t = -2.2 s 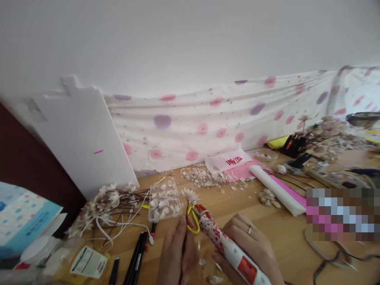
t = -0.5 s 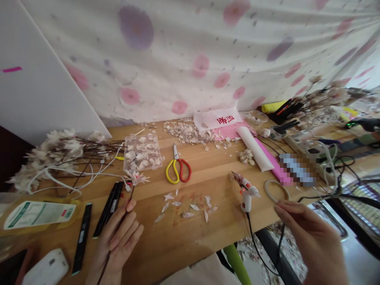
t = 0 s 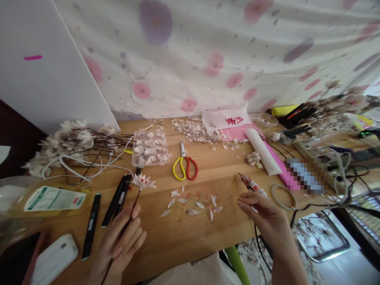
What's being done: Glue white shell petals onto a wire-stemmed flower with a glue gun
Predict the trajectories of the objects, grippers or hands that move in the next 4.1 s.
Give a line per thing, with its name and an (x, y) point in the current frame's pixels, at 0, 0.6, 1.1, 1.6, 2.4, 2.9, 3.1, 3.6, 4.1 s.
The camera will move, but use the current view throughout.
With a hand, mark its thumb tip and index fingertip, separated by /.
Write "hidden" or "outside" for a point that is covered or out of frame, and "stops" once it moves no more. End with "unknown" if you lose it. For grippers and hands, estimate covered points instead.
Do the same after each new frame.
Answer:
white shell flower on a wire stem: (141, 187) (142, 190) (148, 193) (157, 189) (159, 191) (158, 189) (155, 190) (171, 164) (171, 151)
white shell petal: (183, 189) (183, 189) (183, 189) (183, 189) (183, 189) (183, 189) (185, 189) (193, 190) (196, 191)
left hand: (132, 212)/(128, 210) (135, 219)/(131, 214) (136, 221)/(133, 215) (148, 212)/(142, 211) (152, 215)/(146, 218) (148, 214)/(145, 213) (144, 211)/(143, 216) (166, 179)/(166, 198) (165, 169)/(170, 186)
right hand: (238, 202)/(240, 206) (206, 199)/(211, 206) (205, 200)/(205, 204) (234, 198)/(233, 200) (223, 198)/(223, 203) (190, 190)/(188, 188) (180, 184)/(181, 183) (191, 191)/(190, 186) (196, 188)/(197, 191)

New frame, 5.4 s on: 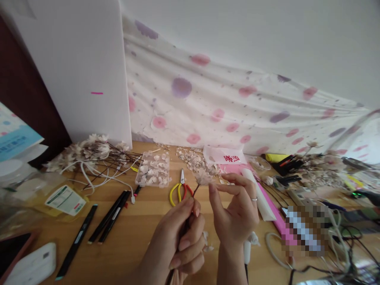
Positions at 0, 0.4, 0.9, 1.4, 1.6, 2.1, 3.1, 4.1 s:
white shell flower on a wire stem: (201, 182) (198, 181) (197, 183) (198, 185) (198, 185) (200, 187) (200, 188) (209, 188)
white shell petal: (210, 181) (207, 182) (206, 183) (207, 184) (207, 185) (208, 186) (210, 189) (216, 189)
left hand: (197, 199)/(203, 215) (193, 197)/(197, 212) (194, 199)/(197, 218) (196, 201)/(197, 217) (195, 201)/(196, 218) (197, 201)/(200, 220) (198, 203)/(200, 221) (200, 211)/(195, 224)
right hand: (213, 183)/(215, 189) (210, 185)/(212, 187) (208, 186)/(211, 188) (210, 186)/(213, 189) (210, 187)/(213, 190) (211, 189)/(213, 191) (214, 192)/(214, 191) (219, 194)/(219, 194)

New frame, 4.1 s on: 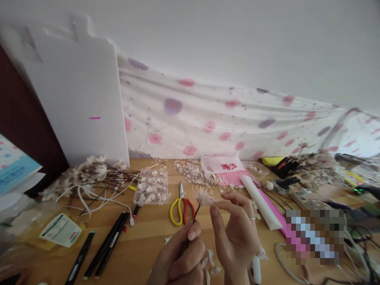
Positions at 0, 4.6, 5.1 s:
white glue gun with red pattern: (258, 257) (248, 260) (247, 265)
right hand: (214, 206)/(213, 207) (226, 256)/(240, 263) (221, 258)/(237, 265)

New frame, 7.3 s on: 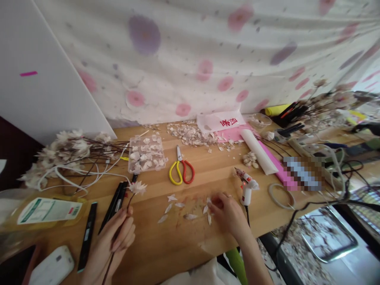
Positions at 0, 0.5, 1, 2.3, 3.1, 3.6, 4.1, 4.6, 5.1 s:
white shell flower on a wire stem: (135, 192) (144, 190) (155, 194) (189, 176) (197, 181) (201, 182) (199, 172) (198, 163) (201, 172)
white shell petal: (215, 212) (215, 212) (208, 201) (196, 176) (209, 180) (215, 180) (215, 177) hidden hidden
left hand: (130, 211)/(131, 214) (137, 208)/(142, 213) (148, 211)/(148, 223) (174, 201)/(186, 215) (192, 209)/(194, 223) (198, 210)/(198, 218) unknown
right hand: (210, 203)/(211, 205) (216, 198)/(219, 203) (210, 200)/(211, 199) (204, 181)/(209, 179) (216, 185)/(222, 178) (221, 183)/(228, 172) (220, 181)/(231, 164) (236, 183)/(250, 176) (231, 174)/(236, 179)

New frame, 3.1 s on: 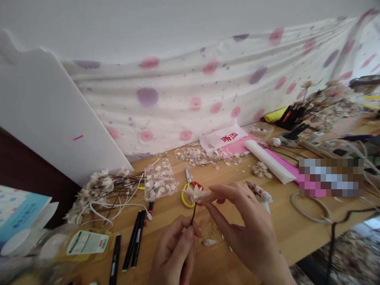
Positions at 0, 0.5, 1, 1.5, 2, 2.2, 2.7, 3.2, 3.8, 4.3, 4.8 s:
white shell flower on a wire stem: (196, 199) (200, 199) (198, 190) (195, 183) (199, 191) (200, 191) (198, 195) (200, 197) (196, 192) (192, 191) (196, 195)
right hand: (209, 199)/(209, 192) (214, 197)/(212, 187) (213, 196)/(212, 180) (226, 195)/(229, 187) (219, 188)/(220, 192) (219, 190)/(222, 189) (220, 193)/(218, 196) (226, 193)/(219, 199) (219, 193)/(218, 193) (204, 198)/(198, 199) (199, 198)/(197, 229)

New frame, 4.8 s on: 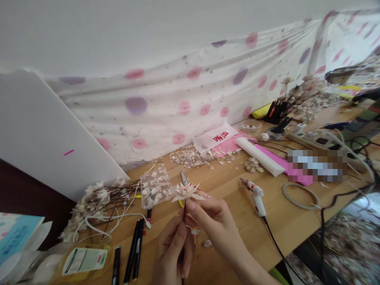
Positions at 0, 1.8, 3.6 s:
white shell flower on a wire stem: (186, 197) (192, 208) (170, 206)
left hand: (185, 220)/(196, 230) (188, 230)/(196, 244) (171, 227)/(178, 231)
right hand: (186, 200)/(188, 231) (190, 211)/(188, 224) (243, 241)/(239, 265)

